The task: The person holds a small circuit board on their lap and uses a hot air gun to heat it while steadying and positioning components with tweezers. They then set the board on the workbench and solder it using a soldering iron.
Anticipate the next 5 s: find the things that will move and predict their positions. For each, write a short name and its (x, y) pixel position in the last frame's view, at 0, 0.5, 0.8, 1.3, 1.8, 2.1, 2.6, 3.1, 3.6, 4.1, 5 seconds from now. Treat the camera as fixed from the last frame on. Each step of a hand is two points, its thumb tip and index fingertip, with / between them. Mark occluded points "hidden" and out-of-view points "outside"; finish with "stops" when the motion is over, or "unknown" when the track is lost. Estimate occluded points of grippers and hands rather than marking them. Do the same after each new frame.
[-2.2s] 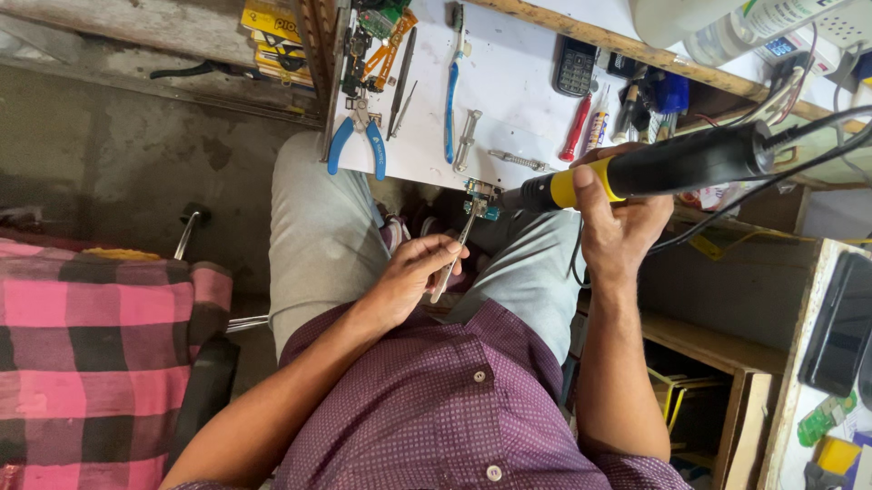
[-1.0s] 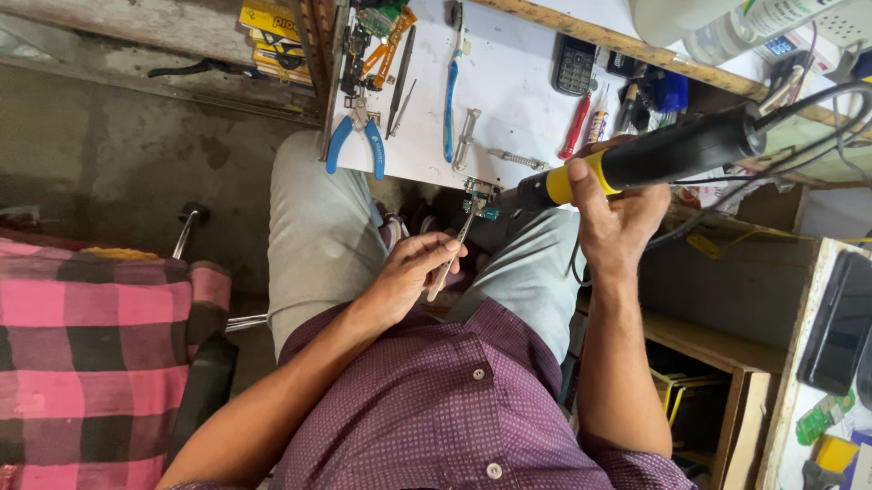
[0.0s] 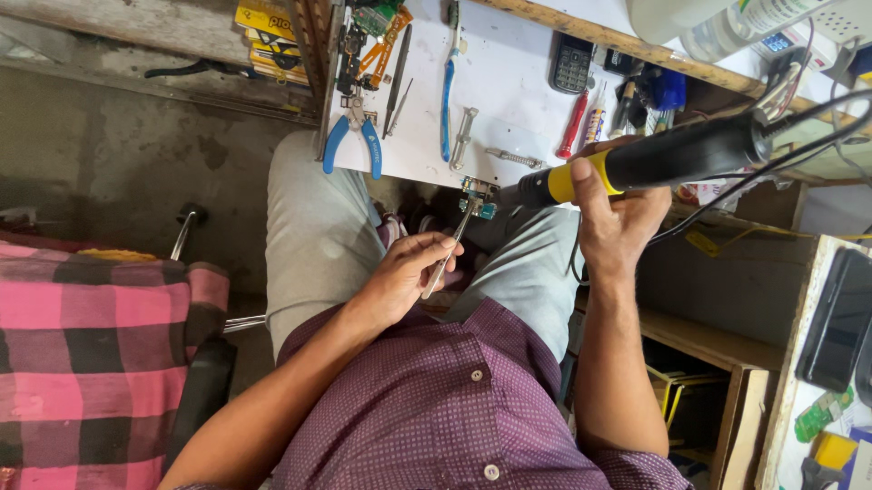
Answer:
black and yellow hot air gun: (636, 165) (634, 162) (633, 160) (626, 156) (622, 155) (613, 150) (612, 148) (603, 148) (598, 150) (595, 150) (587, 148)
right hand: (580, 161)/(593, 154) (576, 162)/(588, 156) (575, 161)/(588, 155) (566, 155)/(576, 150) (562, 155)/(578, 146) (553, 157)/(570, 145) (552, 154)/(566, 146) (542, 157)/(558, 150) (539, 158)/(557, 150) (533, 158)/(552, 147) (527, 158)/(548, 146)

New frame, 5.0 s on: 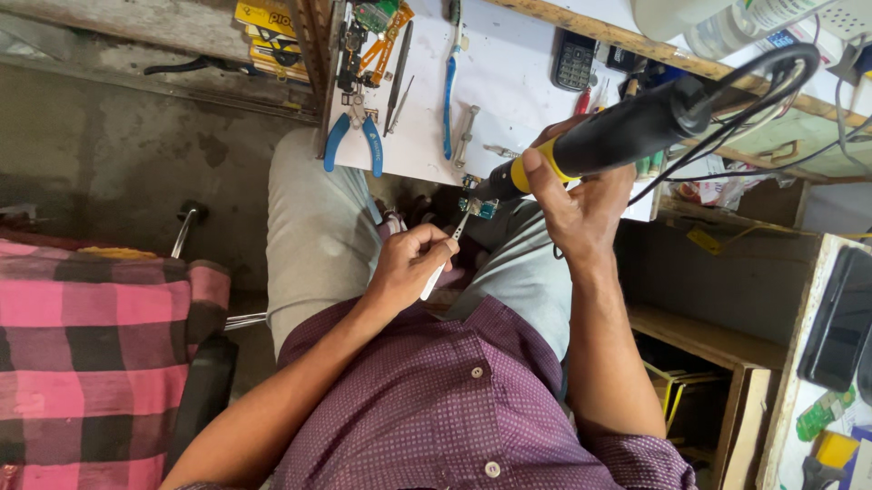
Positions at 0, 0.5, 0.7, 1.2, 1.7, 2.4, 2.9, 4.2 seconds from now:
black and yellow hot air gun: (589, 146) (599, 143) (603, 145) (615, 147) (622, 148) (680, 214) (794, 360) (640, 267)
metal tweezers with perforated handle: (444, 253) (443, 253) (442, 252) (443, 253) (444, 252) (419, 248) (404, 201) (388, 220)
small square metal shield cover: (474, 206) (474, 206) (474, 206) (474, 206) (474, 206) (448, 201) (425, 151) (414, 146)
left hand: (453, 246)/(453, 251) (453, 245)/(453, 252) (449, 242)/(455, 250) (448, 239)/(456, 251) (449, 242)/(457, 254) (422, 247)/(425, 248) (408, 197)/(406, 200) (383, 235)/(381, 228)
right hand: (528, 156)/(549, 144) (536, 152)/(554, 142) (541, 152)/(560, 142) (555, 152)/(578, 137) (560, 147)/(581, 138) (648, 197)/(681, 173) (797, 351)/(811, 339) (596, 256)/(629, 241)

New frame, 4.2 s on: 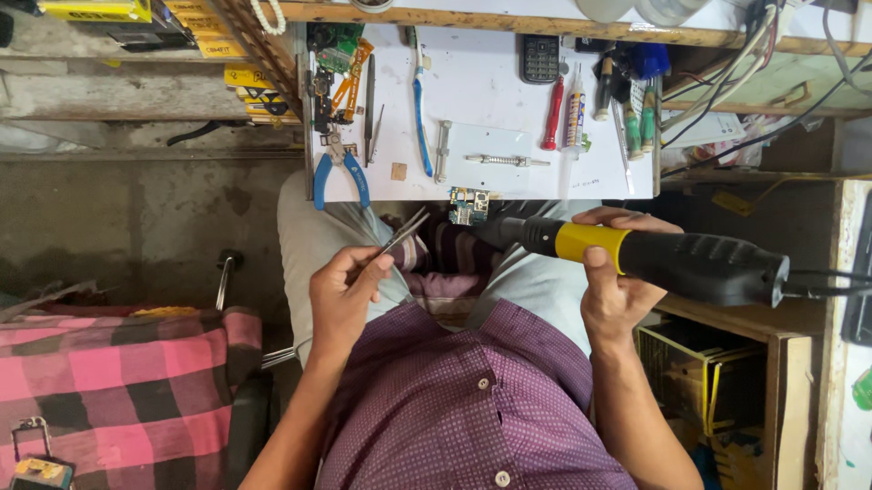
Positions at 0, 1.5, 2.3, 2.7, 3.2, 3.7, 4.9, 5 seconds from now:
black and yellow hot air gun: (638, 253) (632, 237) (619, 237) (620, 238) (623, 237) (626, 240) (612, 230) (615, 230)
metal tweezers with perforated handle: (391, 244) (402, 233) (418, 241) (420, 245) (422, 243) (417, 254) (442, 283) (444, 283)
left hand: (388, 259)/(386, 252) (415, 239)/(407, 226) (437, 239)/(429, 227) (446, 242)/(432, 230) (445, 241)/(430, 230) (425, 260)/(414, 251) (444, 294)/(444, 276) (445, 293)/(447, 277)
right hand: (589, 249)/(624, 227) (582, 232)/(616, 216) (570, 234)/(604, 215) (571, 235)/(606, 213) (574, 235)/(608, 216) (577, 237)/(613, 217) (561, 228)/(600, 208) (563, 229)/(602, 210)

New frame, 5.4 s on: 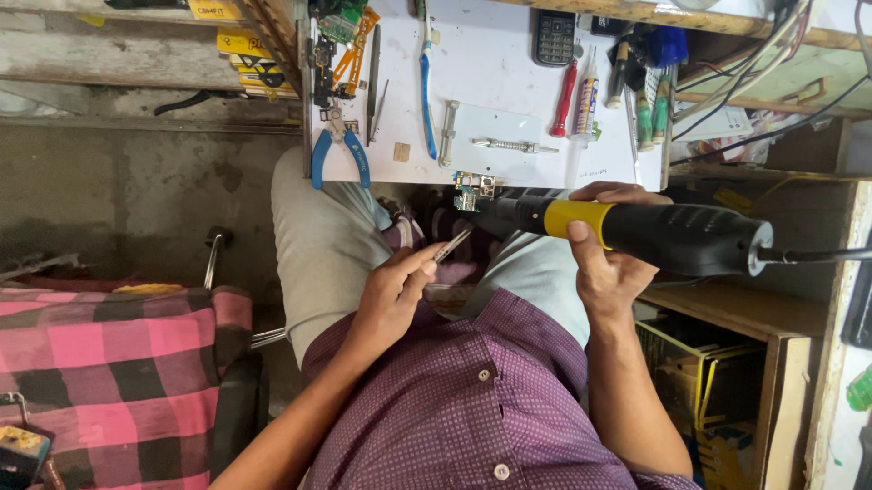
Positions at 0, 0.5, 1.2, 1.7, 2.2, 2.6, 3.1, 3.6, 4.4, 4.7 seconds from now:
metal tweezers with perforated handle: (440, 255) (436, 254) (438, 246) (442, 247) (438, 247) (440, 246) (440, 247) (443, 245) (438, 232) (431, 228)
left hand: (434, 265)/(442, 244) (431, 265)/(428, 257) (440, 255)/(437, 245) (443, 252)/(444, 246) (442, 255)/(439, 249) (443, 253)/(442, 247) (444, 250)/(442, 247) (444, 248)/(445, 245) (438, 238)/(433, 226) (432, 236)/(426, 226)
right hand: (569, 222)/(611, 205) (567, 224)/(607, 206) (572, 226)/(615, 203) (572, 227)/(612, 208) (573, 230)/(614, 209) (567, 228)/(610, 205) (558, 226)/(602, 201) (567, 224)/(607, 206) (589, 222)/(630, 207) (589, 223)/(632, 207)

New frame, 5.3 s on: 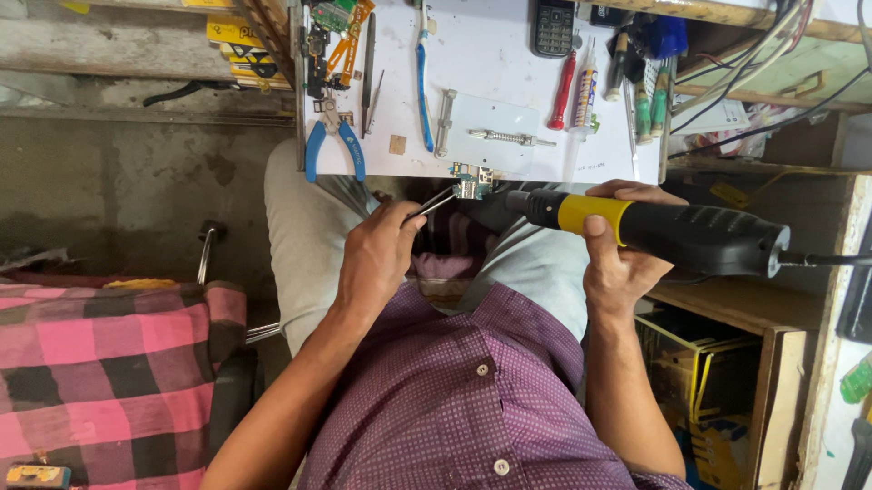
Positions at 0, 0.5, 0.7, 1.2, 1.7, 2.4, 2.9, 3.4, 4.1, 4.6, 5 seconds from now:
black and yellow hot air gun: (634, 223) (639, 226) (633, 228) (636, 229) (630, 227) (623, 225) (612, 226) (618, 227) (621, 228) (631, 223) (624, 217)
metal tweezers with perforated handle: (418, 212) (428, 224) (426, 216) (404, 199) (417, 215) (418, 207) (418, 204) (417, 205) (422, 213) stops
left hand: (422, 220)/(415, 211) (427, 237)/(426, 227) (422, 226)/(419, 205) (406, 214)/(402, 206) (419, 222)/(414, 209) (425, 213)/(423, 198) (426, 212)/(424, 197) (424, 212)/(419, 197) (423, 214)/(418, 205) stops
right hand: (589, 218)/(629, 202) (593, 220)/(634, 203) (588, 224)/(630, 203) (588, 224)/(630, 206) (580, 222)/(623, 205) (571, 219)/(614, 201) (562, 222)/(604, 198) (566, 224)/(611, 198) (571, 222)/(615, 200) (575, 215)/(619, 199) (568, 210)/(614, 191)

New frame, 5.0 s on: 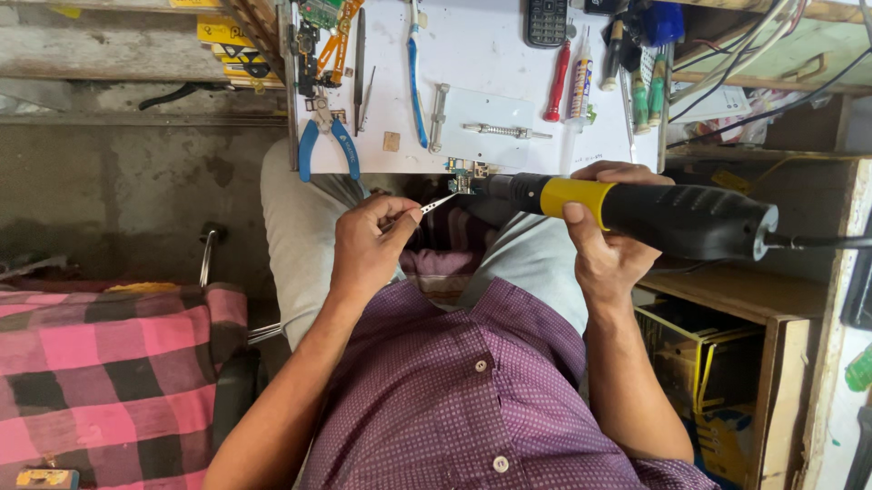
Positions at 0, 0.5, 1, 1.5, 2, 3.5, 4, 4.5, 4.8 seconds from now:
black and yellow hot air gun: (621, 208) (618, 201) stops
right hand: (564, 203)/(611, 183) (562, 199)/(605, 181) (559, 196)/(604, 177) (560, 193)/(601, 175) (563, 193)/(604, 177) (553, 190)/(593, 172) stops

